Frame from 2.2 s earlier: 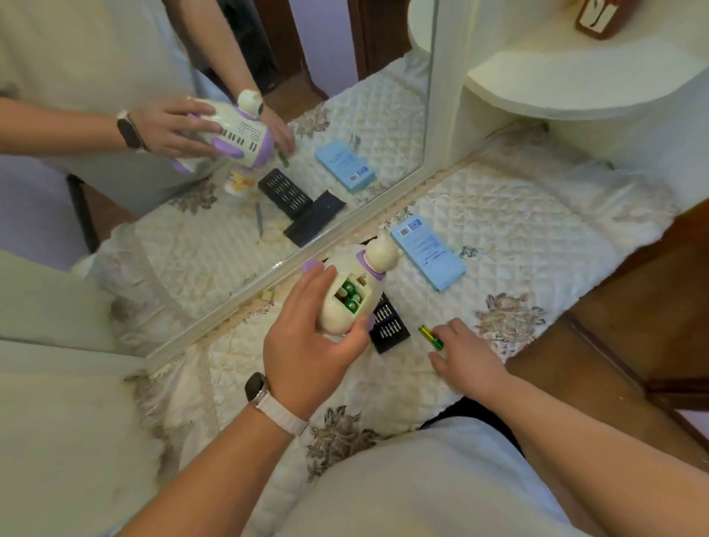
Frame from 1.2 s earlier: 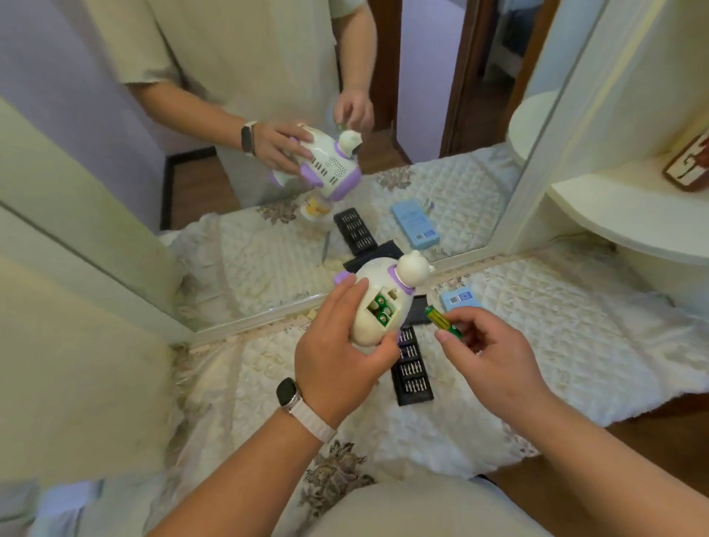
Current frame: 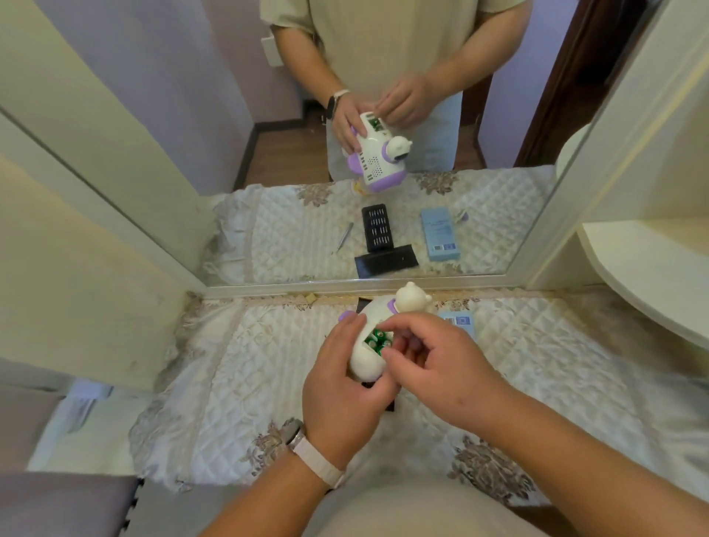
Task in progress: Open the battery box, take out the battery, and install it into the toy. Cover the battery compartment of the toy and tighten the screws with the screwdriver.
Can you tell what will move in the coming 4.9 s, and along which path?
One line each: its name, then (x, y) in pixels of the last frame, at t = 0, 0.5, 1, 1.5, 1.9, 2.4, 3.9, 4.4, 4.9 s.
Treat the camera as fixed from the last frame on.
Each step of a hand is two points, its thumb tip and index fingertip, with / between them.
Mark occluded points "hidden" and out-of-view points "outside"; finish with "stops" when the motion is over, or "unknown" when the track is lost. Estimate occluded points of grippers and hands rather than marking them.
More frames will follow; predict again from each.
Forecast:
white and purple toy bubble gun: (381, 330) (354, 327) (396, 320) (409, 322) (410, 293) (417, 266) (425, 254) (430, 242) (448, 240)
white battery cover with purple fin: hidden hidden (492, 377) (489, 335) (483, 294) (465, 280) (428, 271) (427, 271) (437, 285)
left hand: (399, 361)/(369, 312) (357, 352)/(329, 315) (398, 345)/(376, 305) (412, 347)/(385, 304) (415, 324)/(381, 274) (424, 298)/(387, 246) (440, 296)/(401, 238) (444, 291)/(399, 232) (436, 261)/(421, 208)
right hand: (384, 350)/(373, 327) (449, 353)/(456, 335) (492, 384)/(495, 377) (482, 347)/(470, 332) (483, 286)/(452, 281) (461, 269)/(467, 246) (438, 256)/(435, 239) (443, 257)/(449, 216) (440, 273)/(488, 196)

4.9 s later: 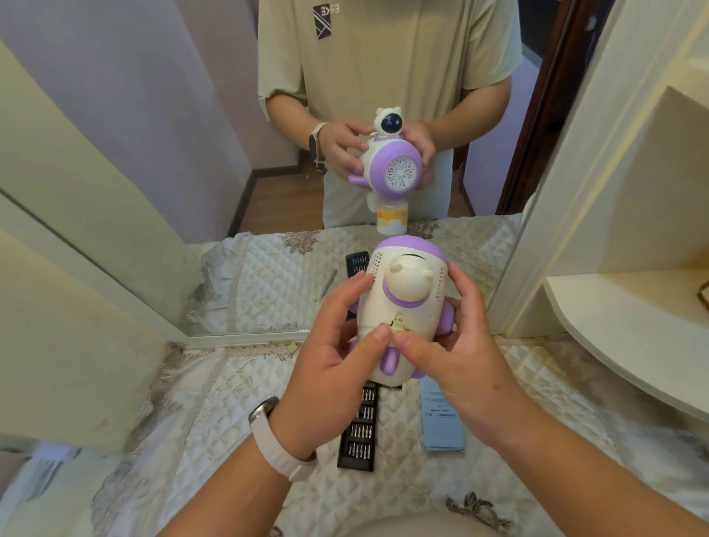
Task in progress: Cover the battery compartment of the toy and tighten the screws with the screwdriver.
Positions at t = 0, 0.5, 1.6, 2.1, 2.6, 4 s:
white and purple toy bubble gun: (401, 307) (409, 307) (370, 360) (280, 410) (244, 402) (271, 404)
white battery cover with purple fin: (391, 352) (405, 360) (362, 407) (258, 449) (228, 436) (277, 445)
silver screwdriver: hidden hidden hidden hidden (300, 415) (326, 441)
small screwdriver bit: hidden hidden hidden hidden (292, 396) (320, 417)
left hand: (386, 330)/(376, 276) (400, 342)/(388, 287) (361, 397)/(344, 343) (287, 452)/(249, 393) (241, 442)/(225, 384) (273, 456)/(270, 404)
right hand: (391, 342)/(441, 262) (408, 351)/(446, 260) (365, 392)/(401, 321) (273, 432)/(305, 375) (298, 427)/(307, 422) (327, 455)/(324, 463)

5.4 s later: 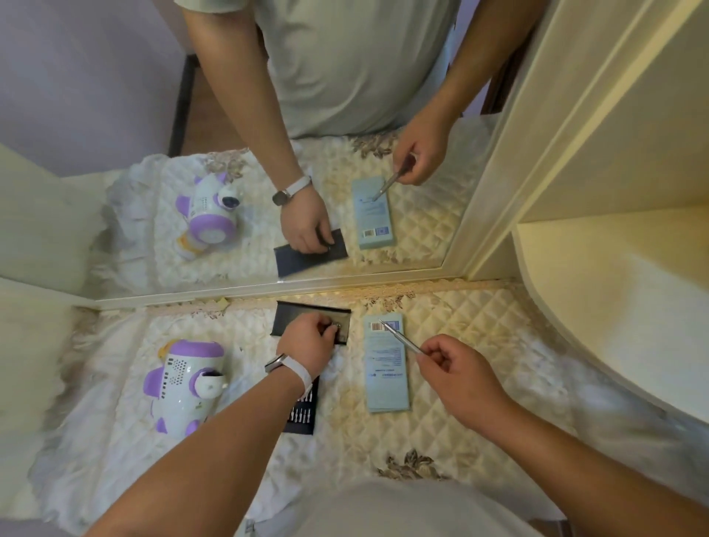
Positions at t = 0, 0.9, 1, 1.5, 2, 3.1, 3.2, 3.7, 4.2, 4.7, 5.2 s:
white and purple toy bubble gun: (188, 384) (188, 384) (188, 384) (188, 384) (188, 384) (188, 384) (188, 384) (188, 384) (214, 365) (223, 349) (182, 337)
white battery cover with purple fin: (194, 424) (194, 424) (194, 424) (194, 424) hidden hidden hidden hidden (194, 424) (200, 403) (115, 397)
silver screwdriver: (411, 344) (402, 343) (393, 346) (278, 427) (167, 478) (58, 502) (57, 501) (76, 477) (141, 455) (178, 431) (136, 438)
tiny metal screw: hidden hidden hidden (219, 384) (103, 433) (12, 457) (18, 458) (43, 440) (117, 423) (155, 400) (107, 412)
small screwdriver bit: (385, 324) (375, 321) (365, 324) (225, 389) (115, 434) (19, 462) (23, 464) (50, 446) (120, 427) (158, 404) (112, 417)
left hand: (331, 323)/(326, 324) (313, 315)/(314, 313) (310, 317)/(303, 302) (218, 371)/(204, 354) (105, 420)/(83, 413) (8, 448)/outside (14, 452)/outside (82, 450)/(65, 432) (205, 437)/(177, 391) (204, 404)/(179, 367) (120, 407)/(111, 345)
right hand: (416, 355)/(418, 363) (409, 356)/(409, 363) (402, 359)/(401, 368) (299, 447)/(286, 472) (192, 505)/(173, 534) (78, 518)/outside (72, 510)/outside (91, 488)/(78, 515) (157, 468)/(140, 489) (192, 443)/(176, 469) (151, 452)/(141, 466)

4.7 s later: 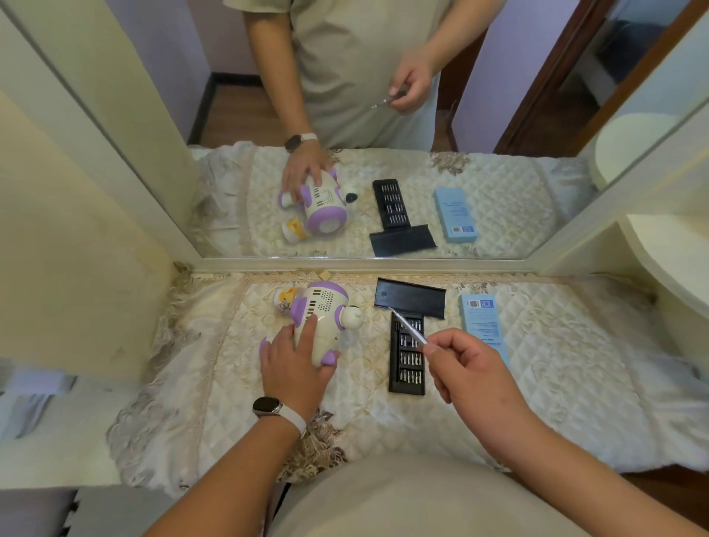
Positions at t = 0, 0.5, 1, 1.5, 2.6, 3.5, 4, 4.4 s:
white and purple toy bubble gun: (321, 319) (322, 290) (336, 269) (330, 252) (347, 253) (370, 214) (362, 199) (373, 196)
white battery cover with purple fin: (330, 355) (311, 320) (312, 324) (304, 312) (336, 313) (362, 256) (348, 234) (354, 230)
silver screwdriver: (415, 333) (412, 322) (426, 333) (422, 308) (446, 308) (491, 209) (495, 187) (509, 179)
tiny metal screw: (390, 308) (380, 302) (355, 308) (345, 282) (363, 290) (401, 226) (389, 202) (397, 195)
small screwdriver bit: (393, 311) (386, 306) (364, 312) (355, 286) (373, 292) (411, 224) (402, 200) (408, 193)
left hand: (337, 355)/(309, 321) (329, 323)/(301, 275) (331, 328)/(297, 250) (318, 313)/(287, 230) (341, 309)/(320, 230) (373, 265)/(351, 164) (367, 247)/(337, 138) (378, 242)/(348, 127)
right hand: (424, 346)/(424, 361) (426, 335)/(423, 344) (429, 347)/(420, 341) (428, 320)/(417, 309) (448, 330)/(460, 313) (504, 216)/(496, 208) (495, 198)/(486, 183) (491, 207)/(504, 140)

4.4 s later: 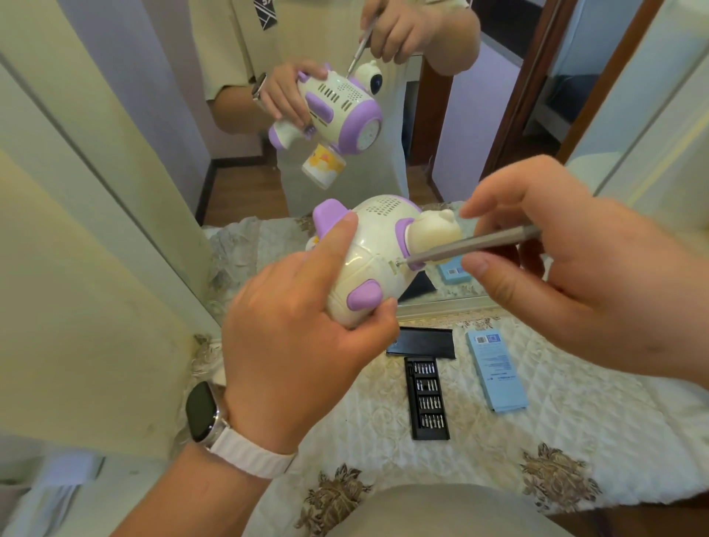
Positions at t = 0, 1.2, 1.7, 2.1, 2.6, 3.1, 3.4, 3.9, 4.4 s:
silver screwdriver: (472, 245) (468, 236) (473, 241) (466, 241) (468, 249) (465, 249) (459, 249) (462, 252) (444, 245)
right hand: (463, 265)/(464, 220) (466, 247)/(468, 228) (469, 255)/(476, 239) (463, 260)/(466, 235) (462, 265)/(465, 242) (455, 264)/(454, 233) (445, 256)/(461, 249) (451, 263)/(461, 248) (430, 247)/(447, 238)

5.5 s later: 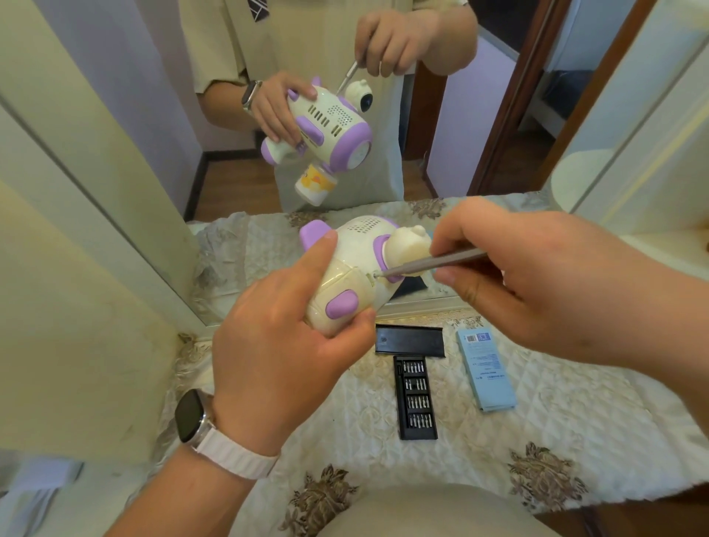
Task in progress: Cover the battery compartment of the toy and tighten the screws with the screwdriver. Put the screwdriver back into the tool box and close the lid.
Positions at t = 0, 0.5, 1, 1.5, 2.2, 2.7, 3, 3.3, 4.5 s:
white and purple toy bubble gun: (352, 271) (401, 292) (378, 343) (333, 382) (327, 367) stops
white battery cover with purple fin: (345, 299) (403, 323) (384, 365) (354, 414) (360, 397) (353, 390) stops
silver screwdriver: (436, 262) (513, 294) (507, 326) (521, 385) (516, 400) (488, 376) (491, 373) (511, 374) (400, 384)
tiny metal screw: (374, 276) (446, 303) hidden hidden hidden hidden hidden hidden hidden
small screwdriver bit: (382, 273) (455, 301) (466, 323) (490, 352) (493, 377) (463, 347) (466, 340) (515, 354) (416, 383)
left hand: (365, 308)/(334, 230) (423, 334)/(392, 254) (397, 373)/(369, 324) (356, 420)/(332, 383) (363, 409)/(327, 385) (488, 388)/(495, 379) (490, 375)/(498, 378) (506, 388)/(510, 389) (399, 391)/(401, 390)
right hand: (435, 279)/(436, 258) (520, 303)/(523, 299) (509, 319)/(512, 342) (519, 386)/(512, 398) (523, 416)/(520, 421) (491, 391)/(487, 395) (500, 386)/(497, 386) (515, 350)/(504, 356) (417, 383)/(413, 383)

